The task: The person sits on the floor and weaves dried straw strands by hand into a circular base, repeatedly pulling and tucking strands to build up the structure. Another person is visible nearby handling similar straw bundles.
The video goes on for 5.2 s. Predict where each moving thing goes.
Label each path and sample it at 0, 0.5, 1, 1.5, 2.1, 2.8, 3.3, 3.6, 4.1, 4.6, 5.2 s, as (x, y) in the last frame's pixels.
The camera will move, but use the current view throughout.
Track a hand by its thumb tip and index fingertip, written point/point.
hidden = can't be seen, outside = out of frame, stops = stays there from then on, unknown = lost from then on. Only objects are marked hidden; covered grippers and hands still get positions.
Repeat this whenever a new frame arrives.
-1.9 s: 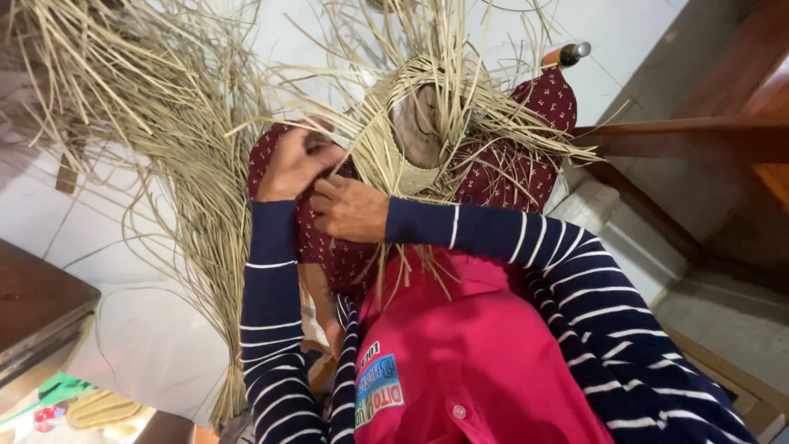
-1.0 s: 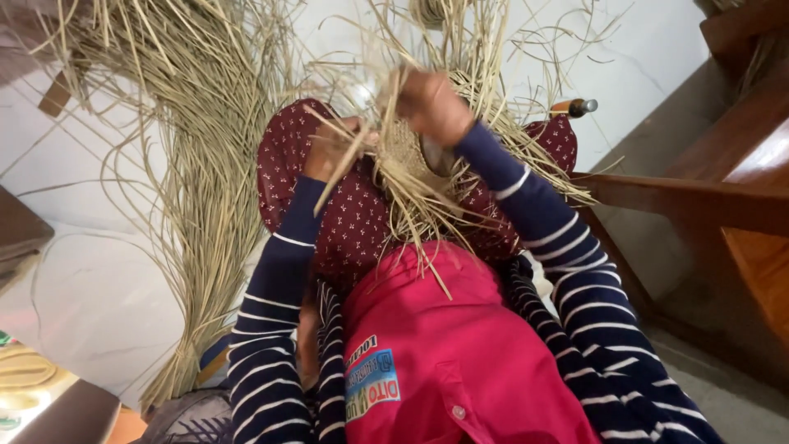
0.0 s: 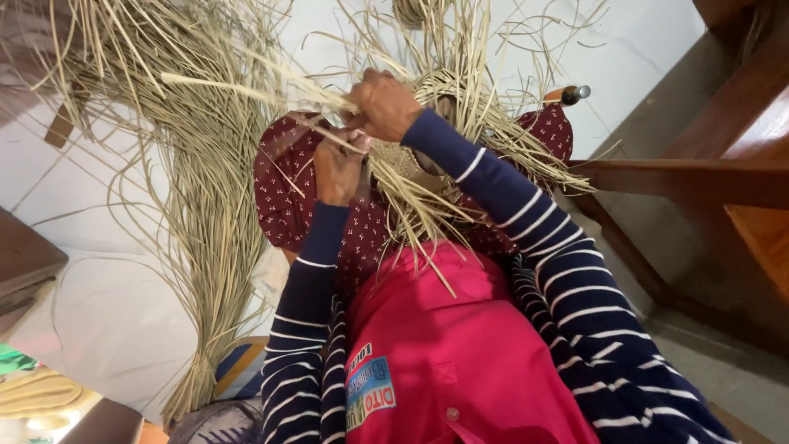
left hand: (370, 137)/(367, 142) (369, 136)/(371, 134) (373, 144)/(370, 137) (369, 164)/(382, 149) (324, 113)/(309, 116) (381, 142)/(386, 137) (387, 123)/(382, 137) (390, 123)/(387, 123) (391, 119)/(387, 117) (392, 119)/(385, 134) (396, 122)/(386, 136)
right hand: (349, 119)/(352, 111) (389, 106)/(388, 114) (379, 135)/(384, 128) (387, 132)/(384, 134) (382, 144)/(391, 138) (387, 90)/(408, 106) (376, 110)/(385, 110) (395, 123)/(393, 120) (391, 117)/(389, 108) (383, 109)/(391, 99) (384, 102)/(390, 98)

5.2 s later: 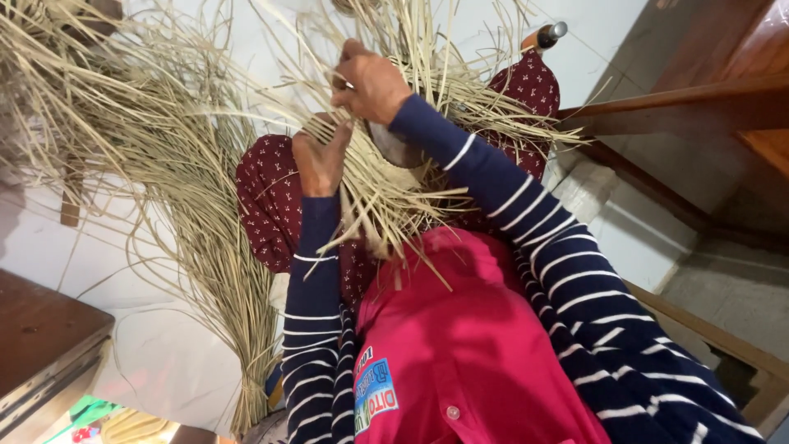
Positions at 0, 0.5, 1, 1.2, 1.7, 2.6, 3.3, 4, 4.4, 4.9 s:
left hand: (350, 123)/(345, 140) (358, 120)/(354, 123) (352, 122)/(340, 115) (351, 121)/(341, 135) (355, 119)/(338, 121) (357, 121)/(340, 128) (359, 110)/(349, 123) (356, 110)/(341, 128) (360, 105)/(334, 121) (360, 107)/(339, 127)
right hand: (336, 103)/(341, 97) (347, 93)/(340, 85) (354, 126)/(358, 118) (354, 119)/(353, 111) (347, 78)/(346, 90) (378, 149)/(366, 137) (400, 103)/(386, 87) (404, 93)/(403, 79) (393, 82)/(389, 74) (391, 97)/(376, 90)

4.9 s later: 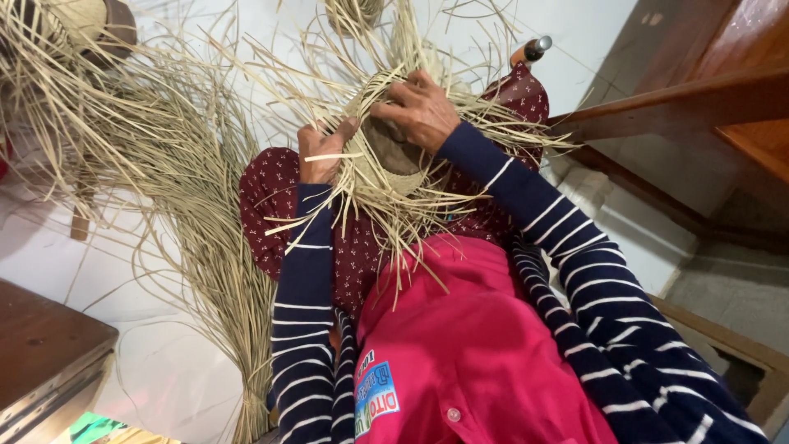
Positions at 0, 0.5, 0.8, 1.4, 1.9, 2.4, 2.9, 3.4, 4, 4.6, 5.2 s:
partly woven straw basket on a round mold: (390, 137) (388, 136) (386, 133) (384, 136) (390, 135) (395, 132) (393, 135) (389, 144) (395, 149) (388, 151) (368, 157)
left hand: (357, 120)/(337, 140) (355, 117)/(335, 140) (356, 116)/(341, 142) (356, 129)/(348, 141) (353, 128)/(340, 137) (342, 124)/(333, 128) (296, 85)/(308, 100) (337, 142)/(334, 138) (359, 130)/(343, 141) (310, 143)/(327, 150) (329, 172)/(325, 172)
right hand: (386, 110)/(372, 103) (383, 96)/(384, 85) (373, 129)/(385, 119) (324, 64)/(327, 59) (353, 119)/(352, 112) (308, 191)/(308, 192) (340, 170)/(331, 163) (375, 130)/(365, 130) (317, 232)/(318, 231) (308, 248)/(305, 242) (380, 199)/(347, 206)

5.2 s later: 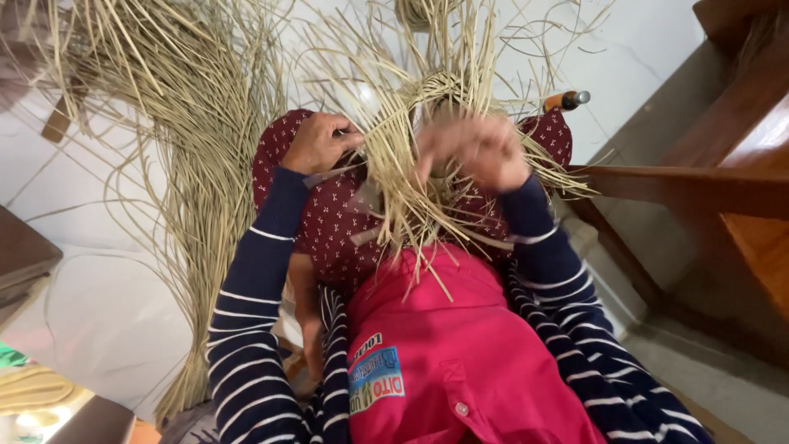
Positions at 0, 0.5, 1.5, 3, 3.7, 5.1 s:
left hand: (367, 142)/(361, 141) (367, 131)/(367, 134) (362, 133)/(361, 149) (367, 123)/(369, 127) (371, 124)/(369, 127) (380, 125)/(351, 126)
right hand: (450, 173)/(422, 169) (437, 156)/(427, 133) (620, 3)/outside (364, 124)/(375, 123) (365, 107)/(372, 97) (379, 119)/(391, 125)

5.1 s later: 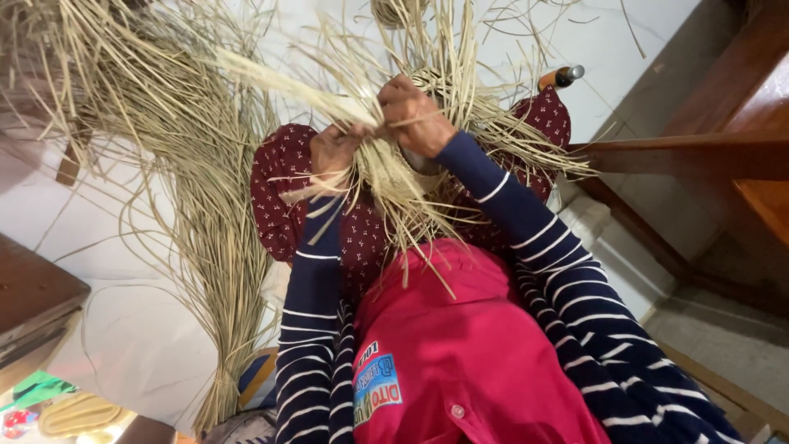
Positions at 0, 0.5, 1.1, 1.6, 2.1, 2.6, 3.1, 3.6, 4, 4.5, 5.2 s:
partly woven straw basket on a round mold: (414, 136) (416, 134) (418, 135) (415, 136) (416, 138) (415, 137) (413, 145) (408, 145) (405, 139) (402, 135) (411, 152)
left hand: (371, 131)/(342, 135) (373, 139)/(376, 144) (358, 125)/(360, 138) (356, 124)/(358, 142) (373, 119)/(362, 147) (385, 118)/(370, 131) (361, 122)/(353, 143) (340, 143)/(350, 142) (344, 136)/(343, 137) (335, 90)/(319, 107) (333, 168)/(329, 175)
right hand: (369, 124)/(382, 129) (384, 116)/(389, 120) (387, 119)/(386, 119) (374, 119)/(382, 110) (375, 111)/(383, 108) (371, 101)/(380, 88) (399, 92)/(395, 98) (374, 104)/(382, 109) (385, 119)/(391, 123) (376, 200)/(363, 212) (521, 217)/(524, 234)

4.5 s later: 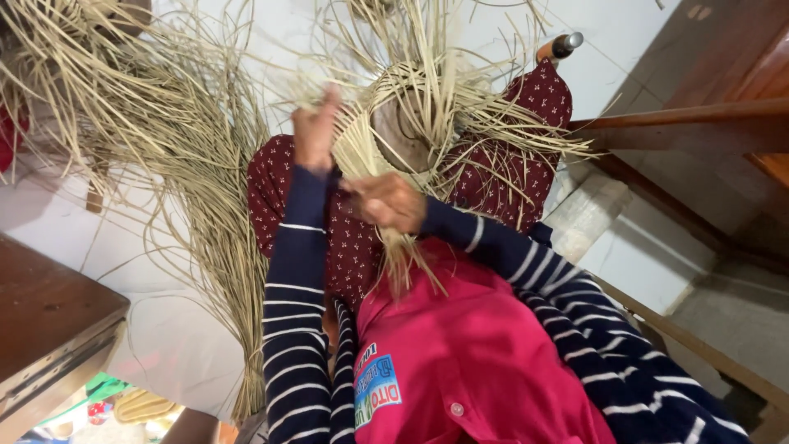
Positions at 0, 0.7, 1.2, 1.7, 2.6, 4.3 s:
partly woven straw basket on a round mold: (394, 130) (401, 148) (416, 145) (403, 147) (402, 149) (368, 149)
left hand: (324, 90)/(314, 109) (327, 172)/(326, 179) (369, 138)/(348, 175) (361, 163)/(365, 167) (357, 132)/(367, 119) (323, 208)/(341, 178)
right hand: (368, 203)/(359, 214) (521, 208)/(528, 225) (443, 114)/(465, 89) (439, 92)/(436, 89) (429, 109)/(430, 97) unknown

